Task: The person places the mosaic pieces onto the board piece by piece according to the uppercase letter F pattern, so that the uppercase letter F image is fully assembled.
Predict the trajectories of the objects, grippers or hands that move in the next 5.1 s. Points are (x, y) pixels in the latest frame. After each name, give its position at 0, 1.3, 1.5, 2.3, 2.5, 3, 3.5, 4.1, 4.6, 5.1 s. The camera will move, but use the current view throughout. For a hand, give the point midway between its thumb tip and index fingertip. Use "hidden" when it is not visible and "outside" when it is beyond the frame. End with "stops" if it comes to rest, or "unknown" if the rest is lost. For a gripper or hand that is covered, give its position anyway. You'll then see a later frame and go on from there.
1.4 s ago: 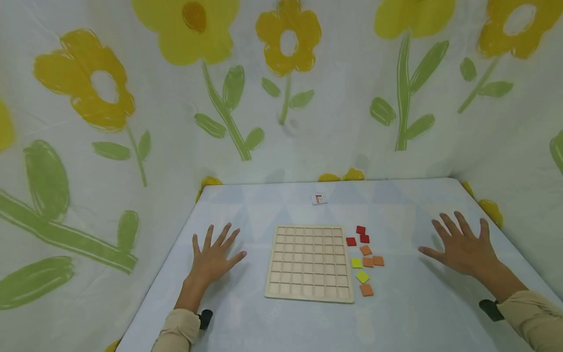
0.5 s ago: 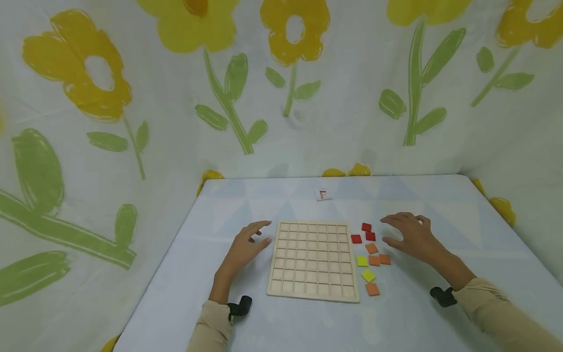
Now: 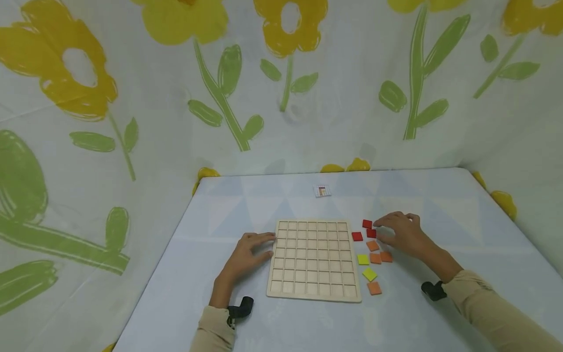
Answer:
red square mosaic tile: (371, 234) (349, 224) (341, 223) (317, 225) (312, 225) (303, 229) stops
right hand: (375, 234) (352, 227) (344, 226) (319, 226) (314, 228) (302, 232) (301, 233) (301, 235) (316, 230) (339, 224)

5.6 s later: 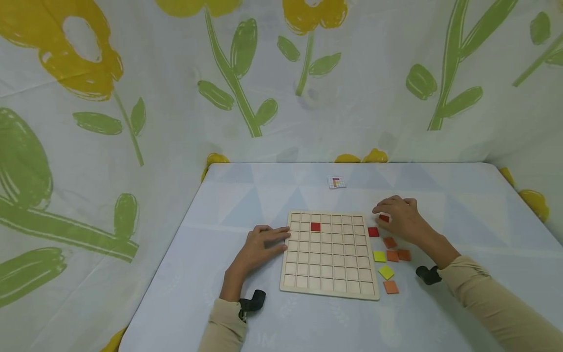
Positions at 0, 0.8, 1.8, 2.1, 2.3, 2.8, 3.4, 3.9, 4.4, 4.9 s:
red square mosaic tile: (384, 218) (384, 218) (372, 218) (365, 218) (361, 219) (348, 221) (337, 221) (328, 223) (327, 225) (326, 227)
right hand: (375, 219) (384, 221) (373, 221) (366, 222) (362, 222) (348, 225) (337, 226) (327, 227) stops

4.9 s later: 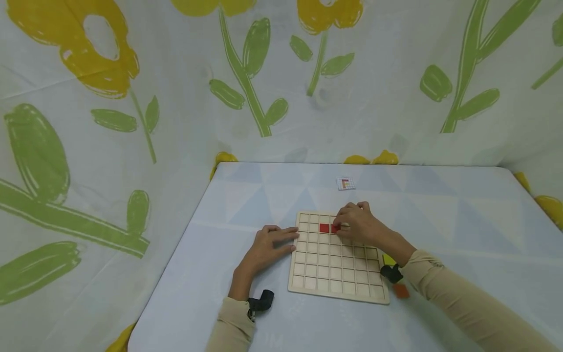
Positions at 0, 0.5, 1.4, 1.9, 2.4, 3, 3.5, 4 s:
red square mosaic tile: (384, 235) (384, 235) (384, 235) (384, 235) (384, 235) (385, 233) (380, 228) (372, 226)
right hand: (334, 231) (334, 231) (349, 225) (375, 227) (384, 233) (385, 236) (382, 231) (373, 229)

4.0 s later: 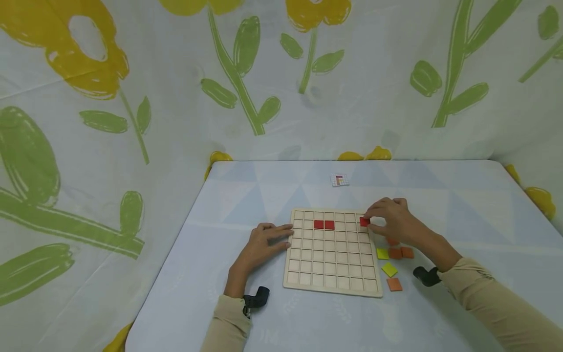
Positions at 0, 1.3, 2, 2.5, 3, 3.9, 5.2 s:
red square mosaic tile: (364, 222) (342, 223) stops
right hand: (366, 225) (342, 227) (340, 228) (339, 228) (347, 227) (380, 234) (391, 242)

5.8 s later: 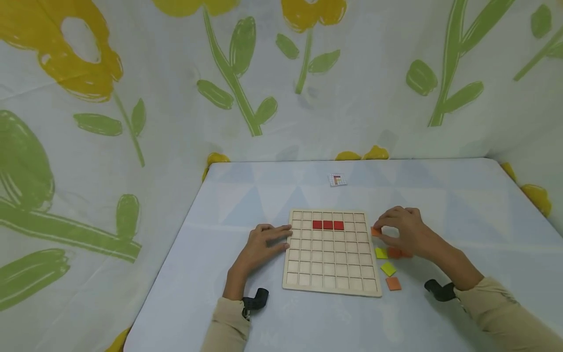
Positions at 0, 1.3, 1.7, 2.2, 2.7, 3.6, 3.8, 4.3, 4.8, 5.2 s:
orange square mosaic tile: (376, 232) (337, 227) (326, 230) (319, 230) stops
right hand: (376, 237) (334, 232) (326, 232) (317, 234) (314, 238) (319, 235) (329, 232) (358, 233) (380, 241) (390, 247)

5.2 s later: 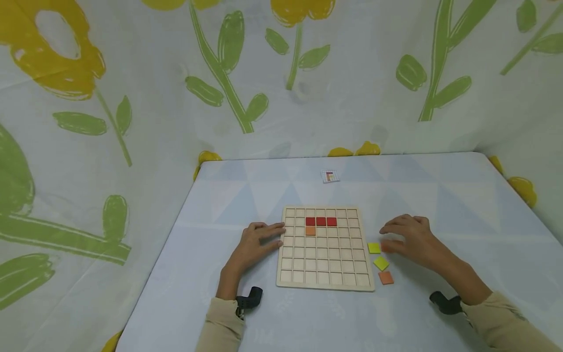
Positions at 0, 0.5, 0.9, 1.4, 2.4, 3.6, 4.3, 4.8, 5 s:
orange square mosaic tile: (386, 248) (387, 247) (387, 246) (378, 238) (342, 234) (313, 236) (310, 239) stops
right hand: (382, 242) (385, 249) (385, 250) (377, 244) (341, 238) (311, 241) (306, 244) stops

